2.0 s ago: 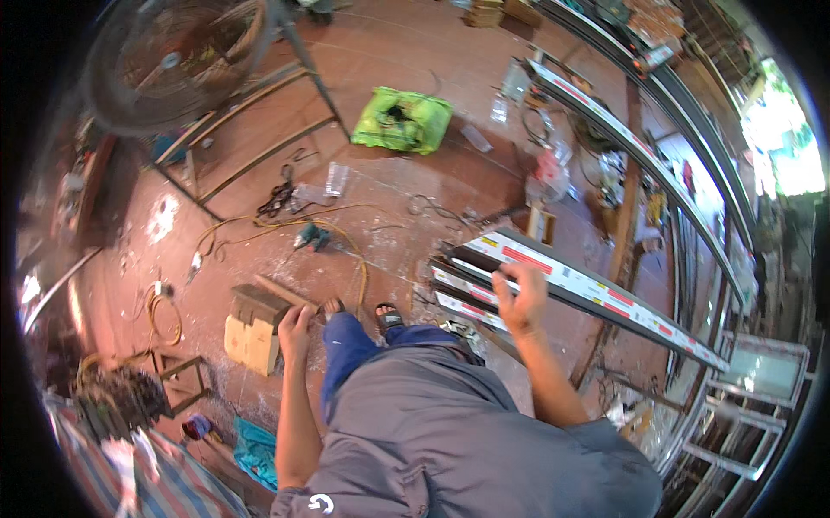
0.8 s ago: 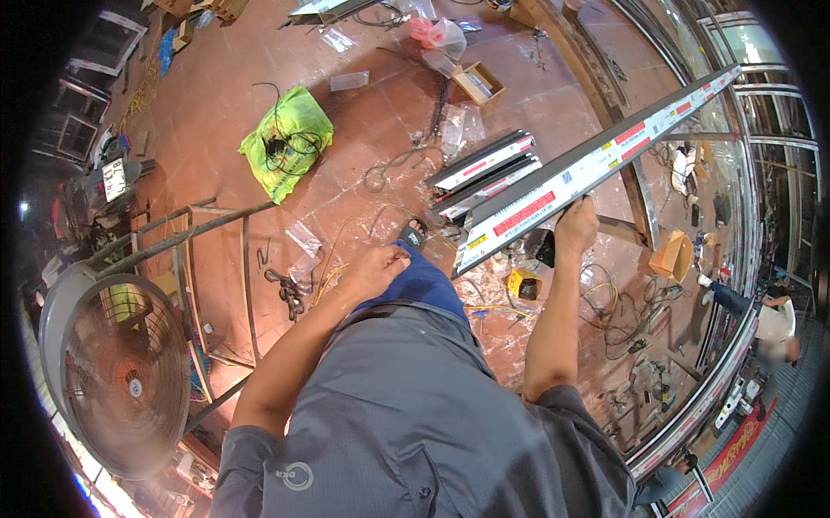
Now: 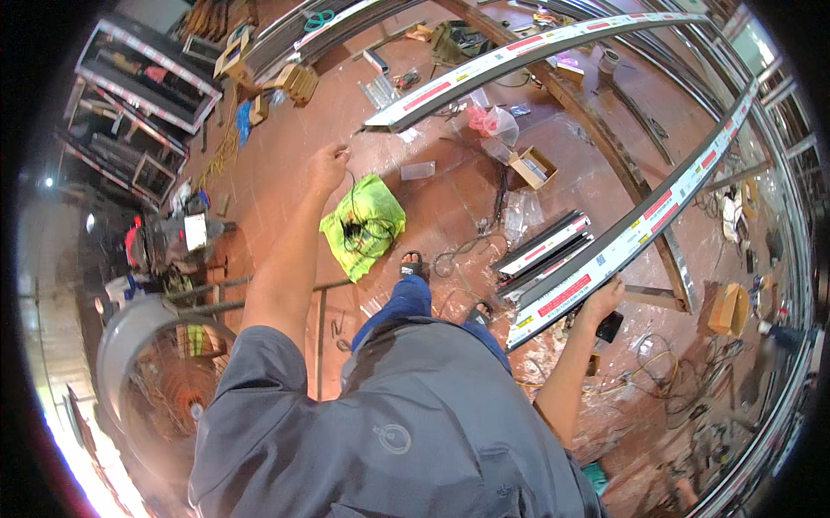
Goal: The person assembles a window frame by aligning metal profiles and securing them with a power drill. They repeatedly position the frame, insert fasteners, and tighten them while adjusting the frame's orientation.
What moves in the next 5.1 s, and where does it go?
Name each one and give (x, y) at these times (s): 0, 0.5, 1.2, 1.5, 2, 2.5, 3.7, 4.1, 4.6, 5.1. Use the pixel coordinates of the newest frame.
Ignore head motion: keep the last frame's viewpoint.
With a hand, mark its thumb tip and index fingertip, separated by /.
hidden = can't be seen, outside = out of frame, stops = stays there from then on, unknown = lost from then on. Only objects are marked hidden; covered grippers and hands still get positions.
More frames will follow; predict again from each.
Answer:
long aluminum profile with white film: (664, 210) (656, 221) (667, 173) (682, 148) (693, 119) (701, 122) (684, 185) stops
long aluminum profile with white film: (525, 49) (512, 62) (524, 60) (534, 53) (554, 43) (576, 29) stops
short mitred aluminum profile: outside outside outside outside outside outside outside (561, 125) (523, 257) (481, 267)
left hand: (346, 150)/(344, 147) (403, 107)/(407, 105) (417, 105)/(417, 104) (428, 98)/(430, 101) (445, 94)/(440, 105) (427, 6)/(417, 10) outside (432, 129)/(479, 91) (401, 189)/(459, 178) (379, 180)/(428, 181)
right hand: (618, 276)/(610, 272) (625, 295)/(627, 292) (603, 269)/(619, 279) (605, 269)/(627, 278) (613, 246)/(629, 259) (641, 265)/(657, 286) (575, 360)/(574, 359) (535, 332)/(539, 333) stops

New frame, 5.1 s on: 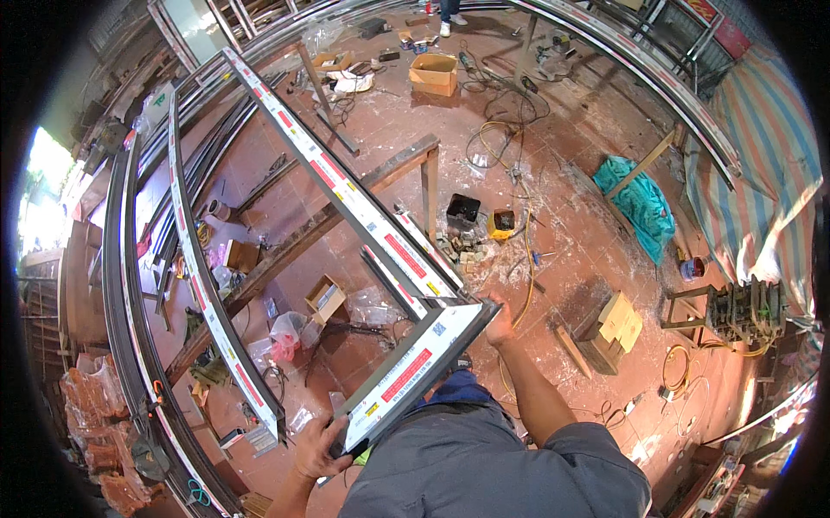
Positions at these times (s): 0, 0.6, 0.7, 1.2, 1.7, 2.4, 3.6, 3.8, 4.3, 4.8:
long aluminum profile with white film: (195, 265) (195, 265) (195, 265) (195, 265) (195, 265) (195, 265) (195, 265) (195, 265) (195, 265) (209, 283)
short mitred aluminum profile: (415, 372) (418, 382) (418, 383) (410, 374) (407, 371) (399, 367) (366, 383) (363, 388) (341, 401) (336, 416)
left hand: (347, 458)/(344, 420) (352, 454)/(352, 418) (352, 452)/(352, 417) (349, 442)/(347, 405) (345, 435)/(340, 396) (339, 432)/(332, 393) (286, 468)/(301, 457) (297, 448)/(306, 434) (301, 429)/(299, 427) (301, 428)/(301, 426)
right hand: (474, 301)/(474, 298) (520, 310)/(476, 299) (524, 318)/(479, 303) (485, 313)/(478, 304) (481, 309)/(474, 307) (464, 309)/(460, 303) (475, 303)/(451, 301) (477, 292)/(456, 283) (408, 320)/(408, 315) (276, 414)/(270, 404)

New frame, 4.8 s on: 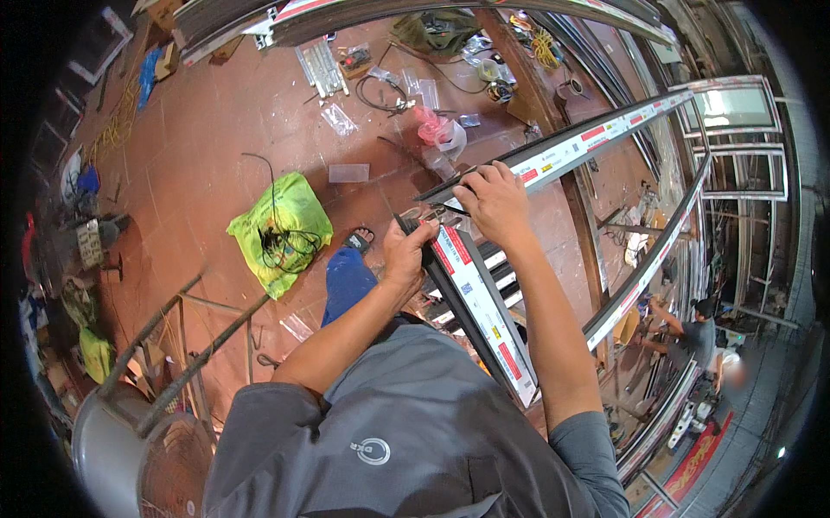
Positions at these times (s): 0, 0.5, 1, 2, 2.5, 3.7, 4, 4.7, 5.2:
long aluminum profile with white film: (659, 253) (659, 253) (659, 253) (659, 253) (659, 253) (659, 253) (659, 253) (627, 371) (625, 369)
long aluminum profile with white film: (590, 139) (590, 140) (590, 140) (585, 140) (583, 139) (653, 221) stops
left hand: (433, 221)/(425, 210) (438, 218)/(430, 210) (439, 219)/(431, 211) (443, 215)/(433, 209) (446, 216)/(432, 210) (372, 195)/(375, 190) (467, 144)/(477, 138) (535, 366)/(553, 377) (534, 363)/(551, 373)
right hand: (459, 191)/(467, 182) (464, 195)/(467, 185) (468, 208)/(466, 183) (471, 217)/(465, 183) (472, 220)/(465, 186) (589, 340)/(582, 326) (508, 446)/(506, 434) (501, 393)/(504, 391) (499, 396)/(499, 391)

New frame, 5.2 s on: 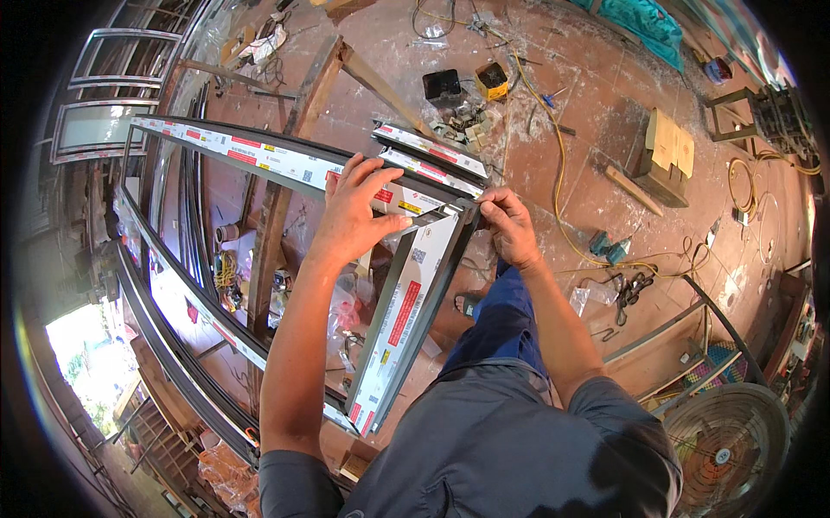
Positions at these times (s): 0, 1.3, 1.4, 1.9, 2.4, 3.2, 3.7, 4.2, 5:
left hand: (401, 226)/(396, 175) (403, 229)/(396, 179) (403, 230)/(397, 179) (402, 228)/(398, 179) (406, 228)/(398, 180) (403, 224)/(394, 177) (397, 193)/(381, 167) (393, 159)/(362, 169) (388, 154)/(372, 146)
right hand: (486, 205)/(482, 204) (434, 236)/(453, 209) (433, 236)/(453, 209) (433, 232)/(452, 208) (433, 231)/(451, 206) (481, 199)/(476, 199) (501, 223)/(486, 202) (476, 221)/(434, 214) (465, 237)/(473, 240)

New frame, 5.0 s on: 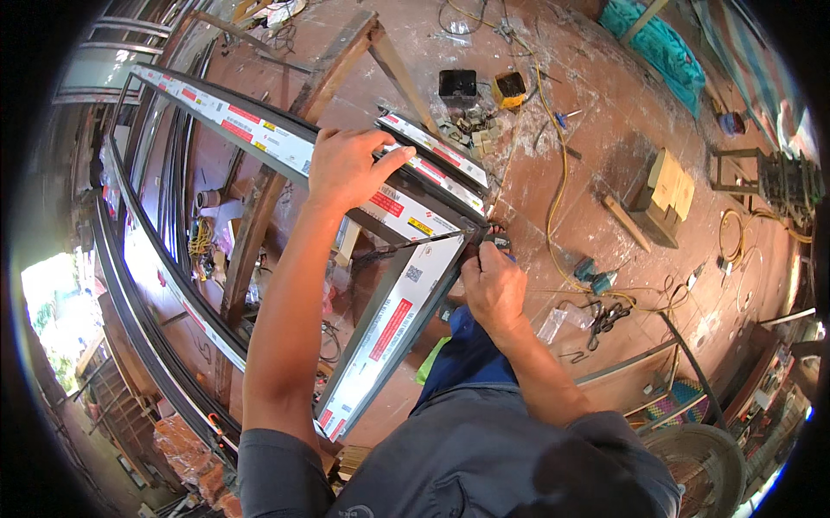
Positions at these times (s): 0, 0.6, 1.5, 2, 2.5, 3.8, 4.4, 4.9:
long aluminum profile with white film: (253, 129) (167, 179) stops
long aluminum profile with white film: (166, 272) (166, 272) (208, 364) stops
short mitred aluminum profile: (393, 330) (373, 357) (361, 358) (356, 357) (354, 373) (349, 360) (346, 378) (345, 372)
left hand: (406, 154)/(387, 141) (362, 425)/(378, 429) (353, 403)/(367, 402) (355, 392)/(366, 388) (387, 415)/(380, 390) (348, 392)/(352, 386) (319, 403)/(325, 396) (391, 407)/(381, 375)
right hand: (471, 257)/(478, 261) (419, 173)/(423, 158) (297, 406)/(296, 397) (295, 404)/(294, 394) (297, 405)/(293, 379) stops

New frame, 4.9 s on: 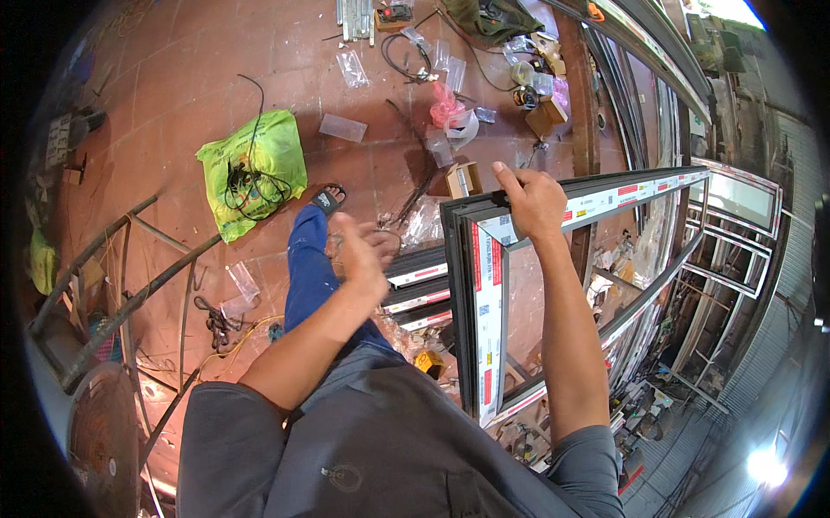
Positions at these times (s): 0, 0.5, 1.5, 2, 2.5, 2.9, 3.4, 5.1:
long aluminum profile with white film: (645, 298) (645, 298) (645, 298) (595, 334) (599, 332) (596, 347) (599, 340) (601, 331)
long aluminum profile with white film: (617, 193) (623, 188) (654, 330) stops
short mitred aluminum profile: (481, 315) (488, 312) (478, 355) (504, 410) (511, 418) (508, 437) (501, 448) (519, 435)
left hand: (358, 213)/(395, 225) (438, 218)/(461, 232) (550, 331)/(576, 321) (508, 403)/(520, 392) (511, 399)/(524, 389) (485, 409)/(487, 409) (491, 401)/(504, 396) (492, 396)/(514, 380)
right hand: (498, 168)/(512, 190) (505, 169)/(515, 185) (454, 406)/(447, 397) (458, 395)/(447, 393) (460, 387)/(450, 387) (466, 387)/(455, 383) (469, 387)/(460, 381) (470, 381)/(462, 383)

